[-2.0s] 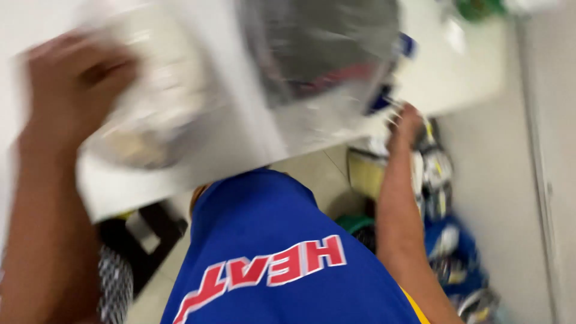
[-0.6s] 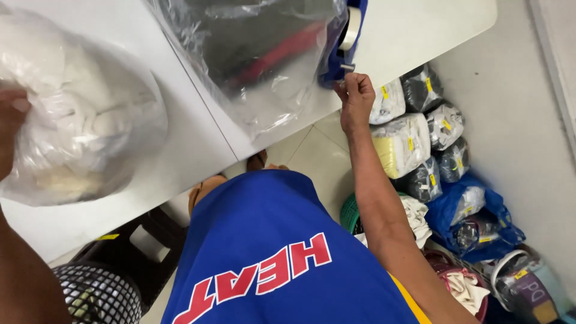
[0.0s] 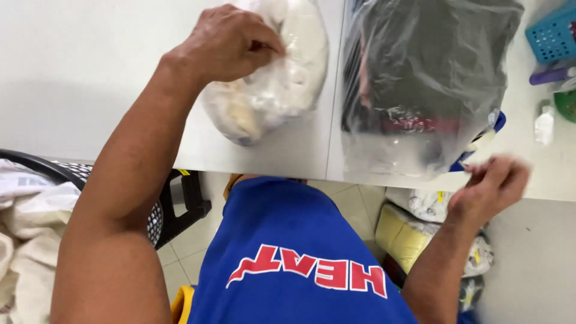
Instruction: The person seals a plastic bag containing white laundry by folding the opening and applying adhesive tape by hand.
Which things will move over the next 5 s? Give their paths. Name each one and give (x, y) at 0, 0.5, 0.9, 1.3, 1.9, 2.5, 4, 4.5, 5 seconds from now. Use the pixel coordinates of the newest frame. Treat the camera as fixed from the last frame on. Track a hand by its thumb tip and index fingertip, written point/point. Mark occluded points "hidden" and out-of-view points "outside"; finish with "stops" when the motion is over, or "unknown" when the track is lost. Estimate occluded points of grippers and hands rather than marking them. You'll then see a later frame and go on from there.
clear plastic bag of white laundry: (267, 70) (244, 55) (253, 55) (258, 56) (261, 61) (193, 61) hidden hidden (225, 60)
left hand: (271, 52)/(284, 54) (257, 44)/(275, 55) (258, 44)/(278, 56) (252, 48)/(268, 60) (259, 70)/(262, 68) (183, 75)/(188, 66) unknown
right hand: (495, 163)/(488, 171) (266, 69)/(277, 82) (282, 75)/(293, 81) (293, 82)/(308, 66) (318, 43)/(310, 53) (274, 129)/(281, 118) (464, 154)/(462, 159) (461, 166)/(456, 174) (539, 187)/(527, 193)

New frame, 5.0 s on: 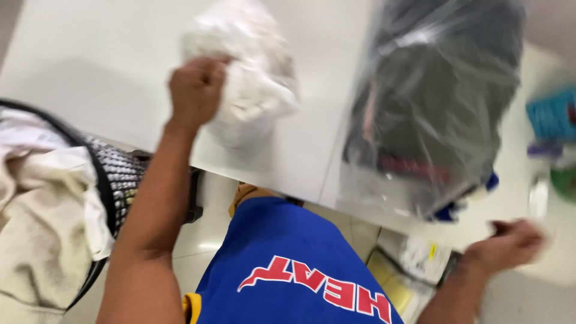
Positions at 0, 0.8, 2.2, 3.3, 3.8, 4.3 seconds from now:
clear plastic bag of white laundry: (241, 67) (178, 59) (184, 82) hidden hidden (232, 94)
left hand: (217, 66)/(229, 61) (180, 66)/(185, 56) (193, 87)/(176, 57) unknown
right hand: (526, 225)/(514, 229) (185, 24)/(199, 23) (197, 64)/(218, 48) (453, 184)/(451, 188) (463, 190)/(456, 196) (505, 248)/(499, 244)

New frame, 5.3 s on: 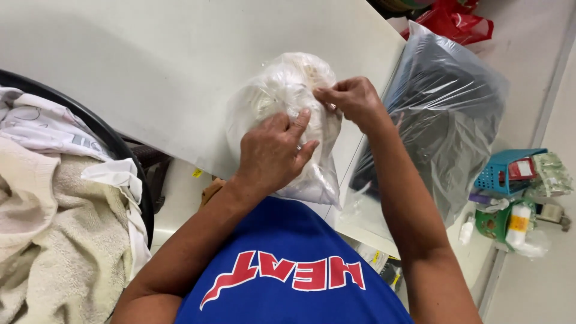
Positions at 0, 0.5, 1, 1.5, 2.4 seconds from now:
clear plastic bag of white laundry: (288, 124) (286, 127) (279, 125) (286, 122) (316, 159)
left hand: (314, 142)/(307, 110) (307, 145)/(302, 111) (296, 143)/(292, 110) (296, 134)/(298, 104) (303, 195)/(303, 162)
right hand: (315, 91)/(331, 103) (323, 101)/(334, 100) (306, 67)/(308, 66) (336, 105)/(320, 105) (301, 171)/(290, 176)

